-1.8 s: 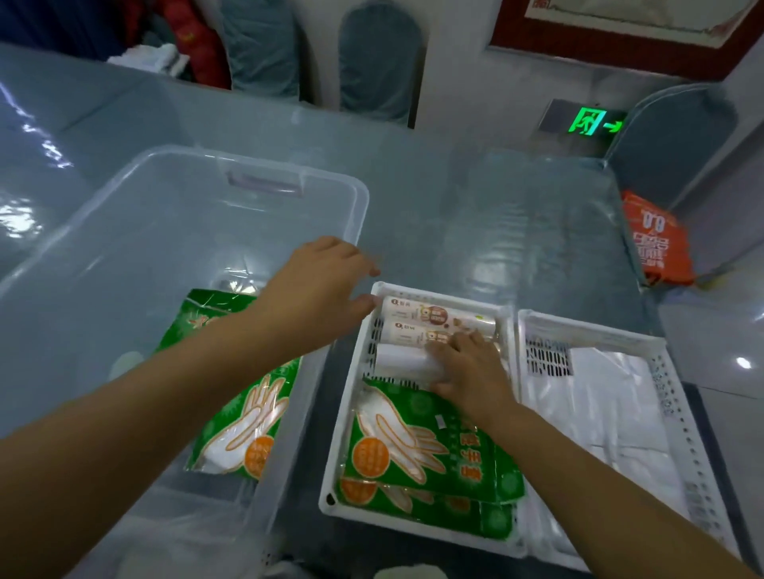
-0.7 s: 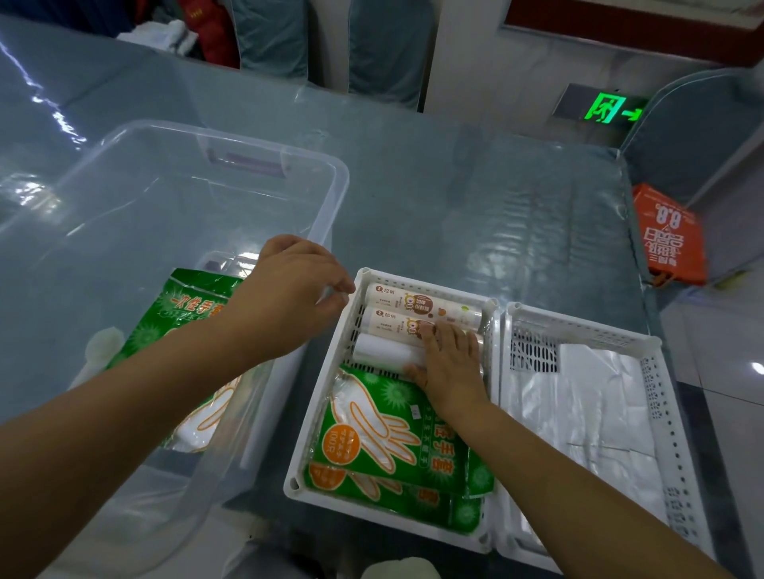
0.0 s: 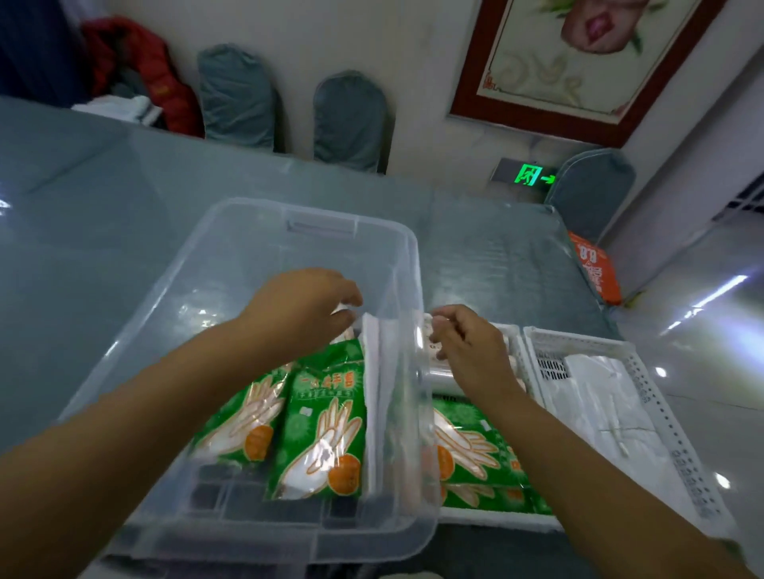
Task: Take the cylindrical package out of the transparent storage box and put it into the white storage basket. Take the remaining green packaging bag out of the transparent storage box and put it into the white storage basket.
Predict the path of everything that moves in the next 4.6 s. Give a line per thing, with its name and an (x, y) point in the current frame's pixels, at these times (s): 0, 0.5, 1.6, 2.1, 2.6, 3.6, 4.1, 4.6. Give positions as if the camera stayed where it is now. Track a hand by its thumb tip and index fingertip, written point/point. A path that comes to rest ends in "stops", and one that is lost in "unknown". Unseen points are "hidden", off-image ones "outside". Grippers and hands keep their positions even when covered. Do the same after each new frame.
green bag of disposable gloves: (322, 420) (322, 420) (339, 297) (507, 343) (476, 437) (475, 431) (467, 406) (463, 395)
left hand: (355, 305)/(365, 293) (212, 319)/(224, 313) (299, 324)/(305, 267) (492, 307)/(482, 300) (460, 393)/(452, 389) (473, 417)/(468, 401) (459, 517)/(462, 492) (457, 492)/(472, 464)
right hand: (434, 319)/(425, 317) (359, 341)/(362, 325) (378, 282)/(372, 285) (594, 362)/(598, 352) (560, 450)/(544, 419) (504, 459)/(479, 415) (506, 425)/(502, 394) (504, 404)/(516, 397)

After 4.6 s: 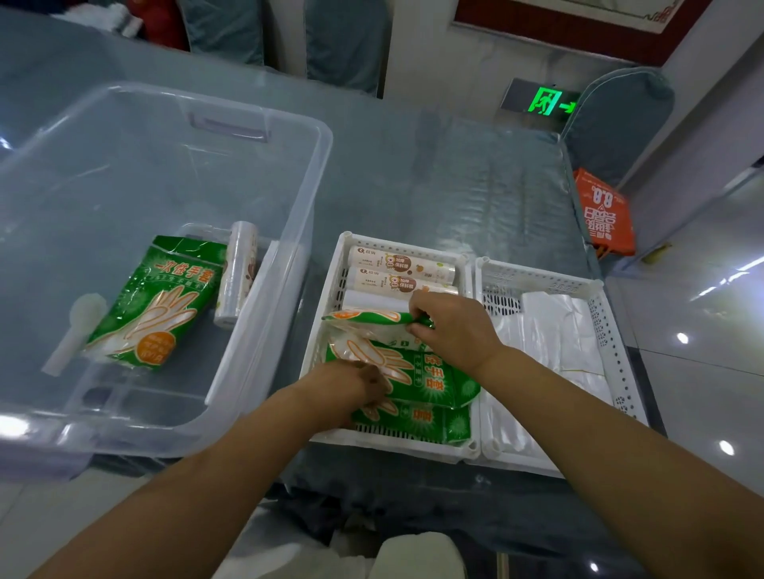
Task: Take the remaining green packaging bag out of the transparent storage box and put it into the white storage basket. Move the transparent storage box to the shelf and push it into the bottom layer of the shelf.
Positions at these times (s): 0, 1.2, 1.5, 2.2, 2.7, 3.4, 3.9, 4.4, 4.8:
transparent storage box: (153, 275) (153, 275) (153, 275) (153, 275) (153, 275) (162, 284) (116, 230) outside outside
green bag of disposable gloves: (380, 320) (385, 359) (393, 359) (394, 360) (400, 360) stops
left hand: (353, 415)/(378, 391) (342, 458)/(358, 425) (382, 395)/(376, 347) (383, 389)/(373, 336) (329, 247)/(334, 226) outside outside (392, 316)/(445, 170) outside
right hand: (409, 327)/(420, 320) (397, 381)/(388, 352) (405, 405)/(403, 337) (410, 412)/(408, 344) (377, 265)/(367, 251) (257, 243)/(289, 242) (268, 235)/(270, 267) unknown

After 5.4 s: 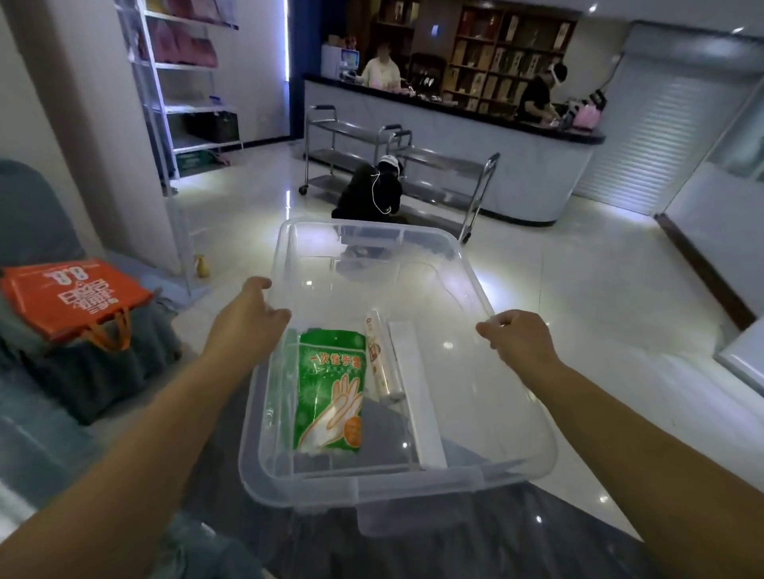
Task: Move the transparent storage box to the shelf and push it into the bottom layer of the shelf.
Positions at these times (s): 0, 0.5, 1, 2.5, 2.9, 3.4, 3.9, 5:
transparent storage box: (384, 370) (371, 285) (330, 237) (251, 143) (244, 131) (236, 114) (221, 104) (204, 110)
left hand: (283, 308)/(267, 282) (312, 249)/(297, 236) (288, 223)/(278, 220) (224, 128)/(216, 128) (219, 119)/(214, 118) (215, 106)/(210, 105) (202, 97)/(198, 96) (189, 108)/(186, 109)
right hand: (479, 327)/(486, 336) (425, 255)/(428, 250) (366, 204)/(369, 201) (271, 131)/(272, 131) (262, 121)/(264, 120) (250, 107)/(251, 106) (236, 97)/(237, 97) (215, 105)/(215, 106)

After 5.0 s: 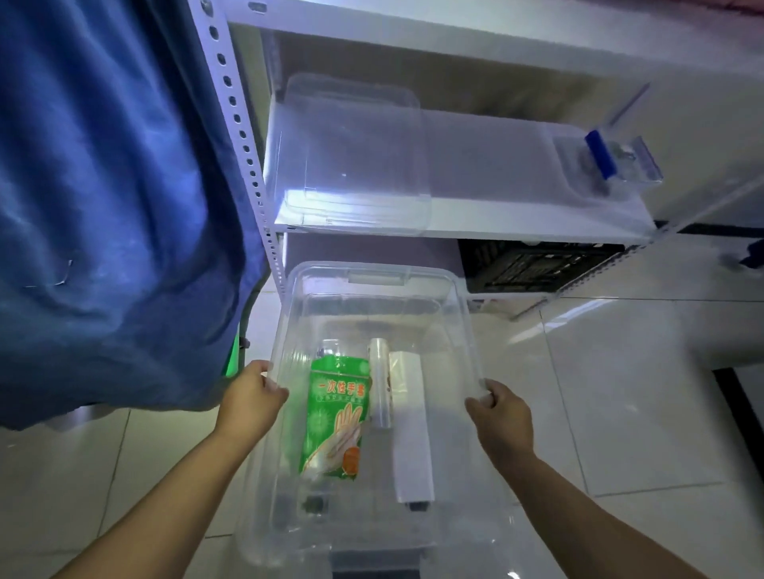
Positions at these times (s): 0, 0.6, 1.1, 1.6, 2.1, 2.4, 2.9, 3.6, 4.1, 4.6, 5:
transparent storage box: (376, 412) (367, 307) (368, 287) (371, 259) (368, 251) stops
clear plastic box lid: (352, 155) (352, 155) (352, 155) (352, 155) (352, 155) (346, 162) (395, 226) (486, 321) (468, 334) (394, 292) (367, 259)
left hand: (281, 389)/(273, 371) (300, 300)/(296, 287) (306, 336)/(311, 340) (313, 280)/(314, 280) (320, 265)/(316, 260) (308, 252)/(308, 247) (324, 257)/(318, 243) (389, 329)/(396, 306) (381, 340)/(387, 319) (327, 312)/(322, 292) (315, 267)/(311, 257)
right hand: (472, 400)/(478, 381) (430, 304)/(435, 294) (421, 274)/(423, 274) (410, 282)/(415, 279) (410, 264)/(415, 267) (367, 227)/(376, 212) (420, 278)/(431, 275) (483, 430)/(481, 430) (479, 432)/(481, 436) (444, 348)/(447, 349) (436, 265)/(437, 258)

